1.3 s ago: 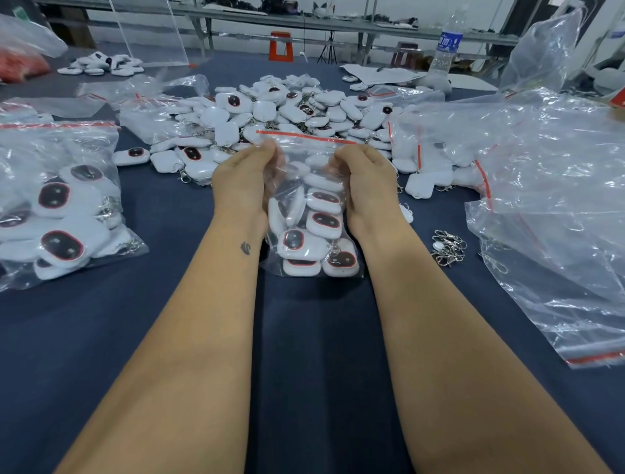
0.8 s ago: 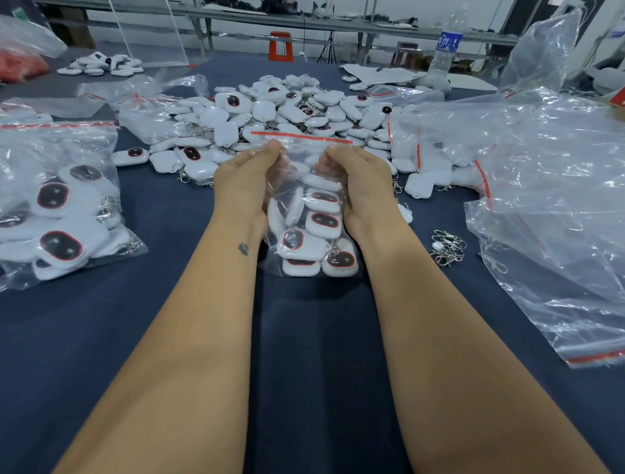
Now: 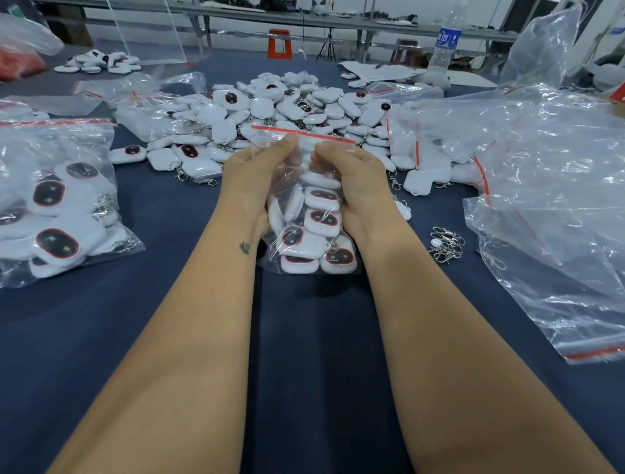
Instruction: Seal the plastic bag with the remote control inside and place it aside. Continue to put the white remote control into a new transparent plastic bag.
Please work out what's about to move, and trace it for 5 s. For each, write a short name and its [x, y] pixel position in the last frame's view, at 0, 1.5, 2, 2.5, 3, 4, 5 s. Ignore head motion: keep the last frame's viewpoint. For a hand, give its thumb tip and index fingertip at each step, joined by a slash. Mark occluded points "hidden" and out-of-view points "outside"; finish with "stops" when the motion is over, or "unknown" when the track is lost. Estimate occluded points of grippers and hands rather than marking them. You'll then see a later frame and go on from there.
clear zip bag filled with white remotes: [308, 203] [310, 205] [309, 207] [280, 200] [133, 166] [96, 190] [96, 190]
clear zip bag with red seal: [550, 280] [550, 280] [550, 280] [550, 280] [550, 280] [585, 276] [297, 205]
left hand: [300, 147]/[298, 157] [265, 136]/[285, 152] [291, 136]/[298, 156] [222, 128]/[239, 128] [100, 124]/[112, 80] [343, 191]/[366, 183] [247, 148]/[235, 106]
right hand: [310, 154]/[315, 155] [331, 143]/[320, 153] [306, 148]/[307, 157] [272, 167]/[283, 147] [152, 171]/[164, 149] [466, 213]/[489, 171] [349, 182]/[338, 167]

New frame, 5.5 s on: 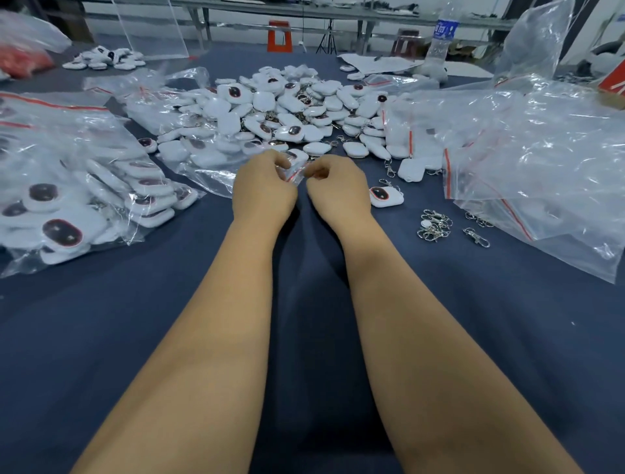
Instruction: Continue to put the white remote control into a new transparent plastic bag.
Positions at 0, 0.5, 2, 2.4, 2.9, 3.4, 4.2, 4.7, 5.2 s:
clear zip bag with red seal: [227, 168] [280, 151] [276, 153] [278, 140] [279, 135] [279, 134] [278, 134] [278, 133] [262, 139]
white keychain remote: [386, 196] [386, 196] [317, 149] [312, 163] [306, 157] [308, 162] [308, 161] [306, 161] [319, 152]
left hand: [284, 180]/[289, 163] [281, 173]/[281, 163] [297, 182]/[287, 163] [292, 171]/[294, 149] [296, 160]/[309, 160] [304, 164]/[308, 174] [302, 161]/[310, 164] [299, 164]/[305, 160] [282, 174]/[292, 145]
right hand: [317, 182]/[300, 171] [316, 185]/[299, 177] [315, 149]/[315, 131] [307, 179]/[314, 149] [302, 170]/[301, 154] [314, 184]/[306, 155] [313, 171]/[301, 159] [313, 175]/[301, 158] [323, 152]/[321, 150]

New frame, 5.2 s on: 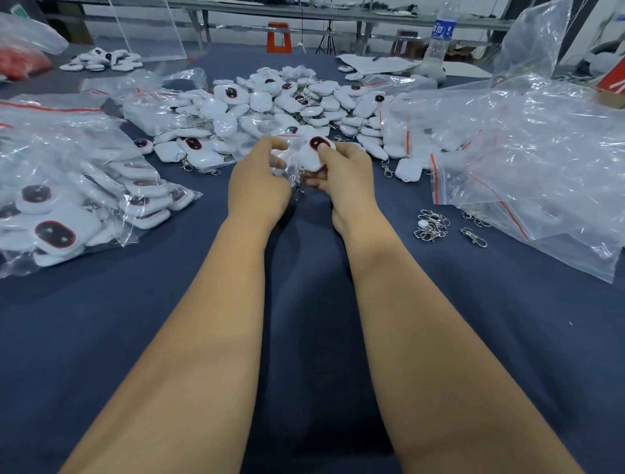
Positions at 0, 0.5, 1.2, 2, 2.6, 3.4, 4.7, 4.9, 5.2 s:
clear zip bag with red seal: [256, 139] [249, 147] [229, 114] [212, 159] [217, 161] stops
white keychain remote: [315, 152] [303, 151] [250, 163] [192, 176] [194, 177] [202, 178] stops
white keychain remote: hidden hidden [287, 161] [287, 161] [298, 174] [300, 154] [296, 159] stops
left hand: [279, 175]/[288, 145] [276, 165]/[282, 164] [209, 116]/[214, 116] [244, 167]/[236, 144] [273, 173]/[269, 143] [272, 166]/[292, 146] [292, 156]/[294, 163] [291, 157]/[294, 163] [293, 158]/[291, 167]
right hand: [320, 152]/[318, 150] [300, 151]/[311, 146] [336, 160]/[329, 142] [293, 177]/[289, 145] [287, 173]/[306, 175] [299, 169]/[294, 153] [297, 161]/[295, 159] [297, 163]/[294, 159] [300, 169]/[291, 157]

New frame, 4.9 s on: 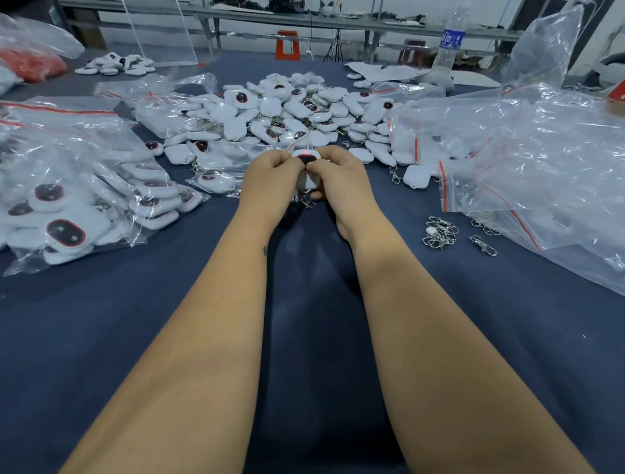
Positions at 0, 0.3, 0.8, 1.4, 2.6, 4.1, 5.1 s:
clear zip bag with red seal: [229, 166] [229, 167] [230, 166] [234, 169] [235, 168] [218, 154] [184, 101]
white keychain remote: [216, 181] [215, 181] [219, 180] [222, 182] [217, 182] [195, 176] hidden
white keychain remote: [307, 164] [306, 165] [316, 159] [314, 152] hidden hidden hidden
left hand: [301, 161]/[303, 168] [303, 162]/[301, 171] [291, 162]/[305, 167] [295, 164]/[287, 139] [277, 164]/[292, 152] [263, 160]/[264, 135] [222, 132]/[228, 126]
right hand: [307, 167]/[304, 163] [310, 174]/[301, 162] [322, 160]/[320, 156] [310, 150]/[320, 145] [355, 181]/[364, 177] [345, 127]/[351, 115] [240, 110]/[240, 102]

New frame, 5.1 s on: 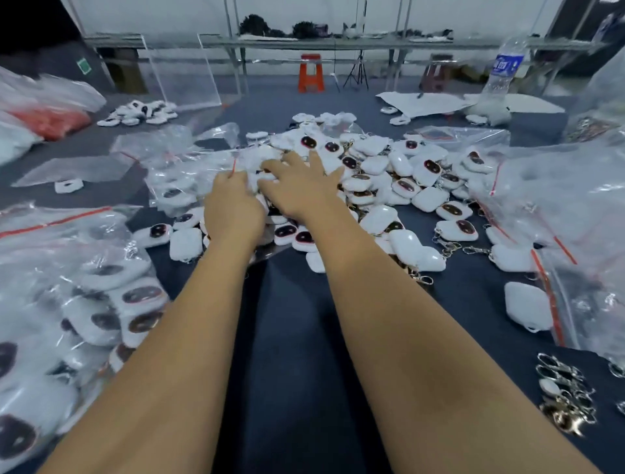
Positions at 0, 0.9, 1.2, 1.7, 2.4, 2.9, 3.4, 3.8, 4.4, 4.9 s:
clear zip bag with red seal: [195, 176] [197, 196] [245, 229] [279, 249] [273, 251] [271, 252] [264, 268] [267, 253] [260, 275] [258, 267]
white keychain remote: hidden hidden hidden hidden [381, 250] [354, 259] [335, 265] [352, 261] [341, 277] [333, 271]
left hand: [241, 208]/[248, 198] [199, 222]/[207, 181] [278, 259]/[286, 227] [303, 282]/[279, 249] [302, 289]/[321, 252] [288, 279]/[294, 240] [309, 282]/[314, 294] [319, 288]/[326, 249] [333, 280]/[339, 297] [323, 270]/[339, 278]
right hand: [263, 179]/[262, 165] [233, 319]/[239, 289] [307, 285]/[311, 254] [355, 264]/[359, 255] [374, 263]/[387, 225] [345, 267]/[349, 278] [335, 282]/[336, 249] [356, 263]/[343, 252] [340, 273]/[340, 263] [336, 287]/[326, 261]

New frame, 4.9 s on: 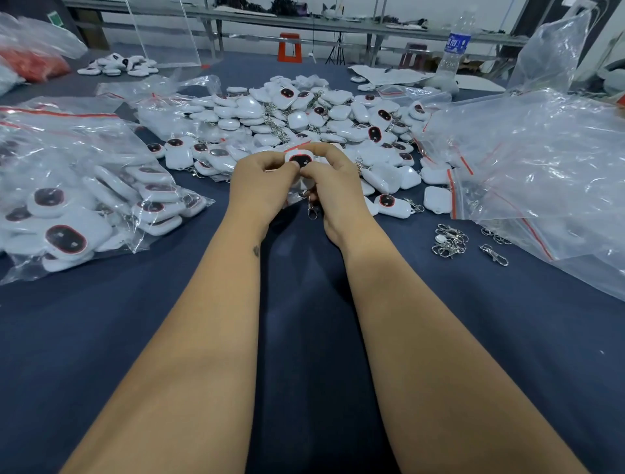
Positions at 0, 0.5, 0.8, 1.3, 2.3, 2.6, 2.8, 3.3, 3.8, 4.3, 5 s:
clear zip bag with red seal: [244, 154] [247, 155] [246, 159] [278, 172] [244, 171] [244, 171] [248, 171] [241, 169] stops
white keychain remote: [300, 162] [323, 142] [307, 154] hidden hidden hidden hidden hidden hidden hidden hidden
white keychain remote: hidden hidden hidden hidden [329, 182] [336, 160] [340, 142] [313, 162] stops
left hand: [293, 163]/[304, 165] [297, 180]/[302, 137] [282, 172]/[285, 179] [338, 155]/[349, 181] [274, 173]/[277, 150] [285, 180]/[302, 173] [292, 193]/[314, 189] [278, 169]/[296, 152] [300, 167]/[305, 171] [303, 162]/[311, 165] [306, 160]/[318, 164]
right hand: [302, 177]/[295, 154] [318, 147]/[329, 137] [300, 163]/[318, 153] [336, 157]/[332, 142] [336, 188]/[334, 149] [339, 176]/[337, 142] [336, 160]/[346, 122] [305, 177]/[308, 152] [308, 184]/[306, 147] [313, 166]/[303, 150] [314, 169]/[304, 153]

